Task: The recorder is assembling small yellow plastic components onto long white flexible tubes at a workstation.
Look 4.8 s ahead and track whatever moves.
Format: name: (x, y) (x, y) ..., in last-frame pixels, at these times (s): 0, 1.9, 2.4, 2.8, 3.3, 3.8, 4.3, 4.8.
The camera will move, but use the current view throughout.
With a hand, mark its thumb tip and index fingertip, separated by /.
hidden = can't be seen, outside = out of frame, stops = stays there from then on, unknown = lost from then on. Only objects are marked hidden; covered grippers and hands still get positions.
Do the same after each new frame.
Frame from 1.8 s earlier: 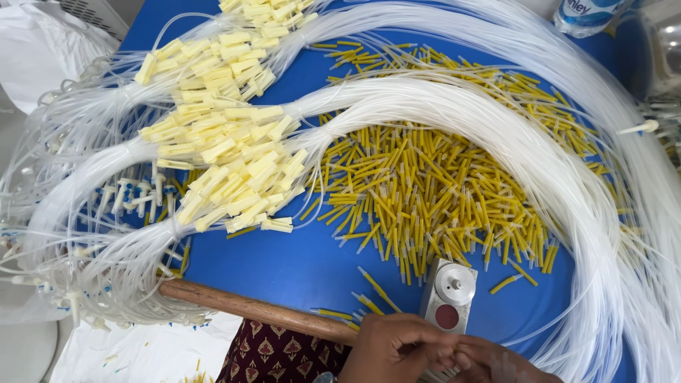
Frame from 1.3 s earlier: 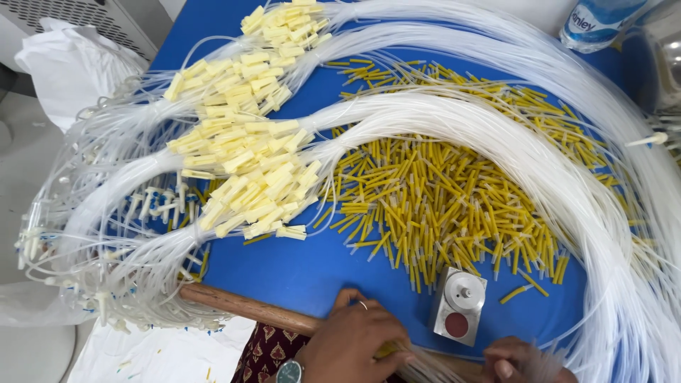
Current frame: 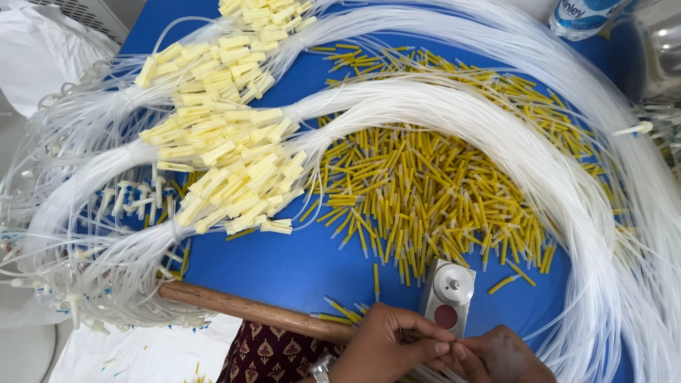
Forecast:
bunch of clear flexible tubes: (507, 355) (506, 339) (492, 355) (481, 366) (507, 324) (530, 360) (507, 366) (497, 364)
small yellow plastic component: (376, 281) (376, 281) (376, 281) (376, 281) (374, 251) (448, 316) hidden hidden
right hand: (456, 352)/(454, 358) (481, 357)/(481, 299) unknown

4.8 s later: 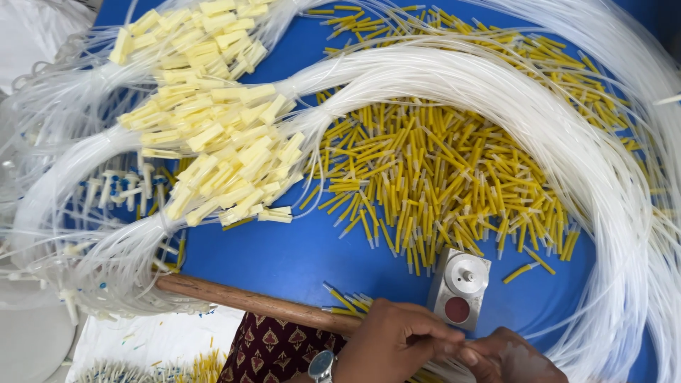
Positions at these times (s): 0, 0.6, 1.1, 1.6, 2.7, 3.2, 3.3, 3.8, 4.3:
bunch of clear flexible tubes: (515, 361) (565, 332) (523, 279) (512, 281) (502, 326) (535, 335) (533, 331) (526, 325) (518, 326)
small yellow plastic component: hidden hidden hidden (448, 300) (433, 319) hidden hidden hidden hidden
small yellow plastic component: hidden hidden hidden hidden (345, 279) (345, 279) (345, 279) (361, 279) (353, 279)
left hand: (448, 345)/(458, 335) (420, 343)/(425, 334) (414, 261)/(412, 251) (445, 288)/(438, 281) (445, 328)/(447, 320) (346, 327)/(341, 310) (340, 331)/(335, 312) (355, 302)/(351, 298) (345, 288)/(346, 279)
right hand: (464, 348)/(456, 345) (513, 327)/(493, 321) (483, 284)/(485, 279) (480, 282)/(478, 277) (451, 320)/(447, 323) (497, 331)/(492, 319) (490, 327)/(491, 319) (484, 317)/(490, 312) (483, 316)/(495, 302)

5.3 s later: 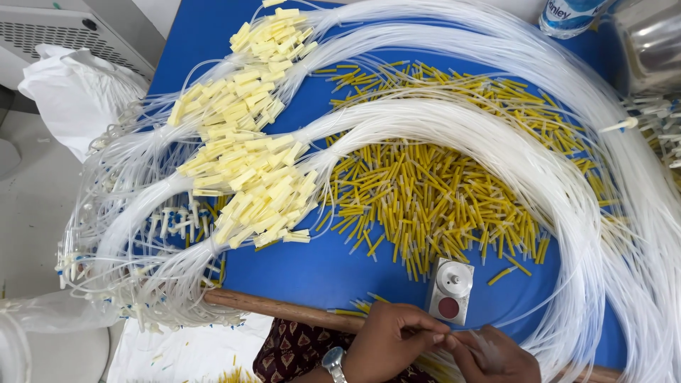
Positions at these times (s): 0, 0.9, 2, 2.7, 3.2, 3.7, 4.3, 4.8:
bunch of clear flexible tubes: (487, 352) (494, 336) (513, 348) (492, 342) (502, 327) (484, 329) (516, 345) (508, 334)
small yellow plastic component: (376, 245) (378, 243) (447, 335) hidden hidden hidden hidden hidden
small yellow plastic component: hidden hidden (396, 281) (396, 281) (406, 286) (401, 301) (447, 332) hidden
left hand: (438, 336)/(446, 332) (382, 262)/(373, 253) (437, 333)/(447, 330) (439, 340)/(443, 333) (398, 294)/(393, 287) (409, 307)/(418, 297) (436, 329)/(446, 326) (446, 337)/(451, 327)
right hand: (452, 348)/(444, 347) (467, 334)/(464, 322) (466, 345)/(464, 342) (460, 339)/(457, 337) (477, 328)/(467, 311) (459, 323)/(470, 317) (469, 344)/(471, 338) (464, 341)/(469, 344)

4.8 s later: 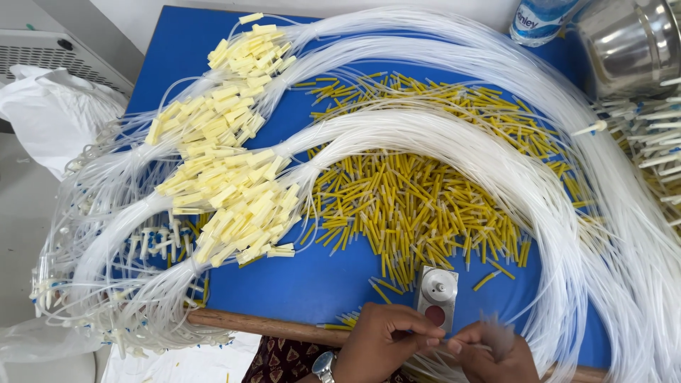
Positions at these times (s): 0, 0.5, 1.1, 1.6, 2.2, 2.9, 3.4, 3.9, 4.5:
bunch of clear flexible tubes: (496, 335) (499, 348) (499, 331) (473, 333) (477, 335) (500, 343) (503, 343) (499, 351) (510, 347)
small yellow plastic component: (387, 285) (387, 285) (387, 285) (412, 302) (405, 315) (438, 332) hidden hidden hidden
small yellow plastic component: hidden hidden hidden hidden hidden hidden hidden (403, 288) (430, 326)
left hand: (434, 342)/(439, 332) (432, 333)/(439, 325) (386, 312)/(391, 307) (402, 308)/(404, 304) (421, 326)/(423, 319) (433, 331)/(440, 325) (405, 331)/(408, 327) (389, 290)/(390, 286) (424, 326)/(431, 320)
right hand: (454, 344)/(459, 346) (455, 337)/(454, 329) (473, 326)/(462, 318) (452, 328)/(451, 309) (452, 329)/(459, 321) (456, 337)/(453, 329) (470, 330)/(459, 325) (469, 336)/(458, 326) (460, 339)/(460, 333)

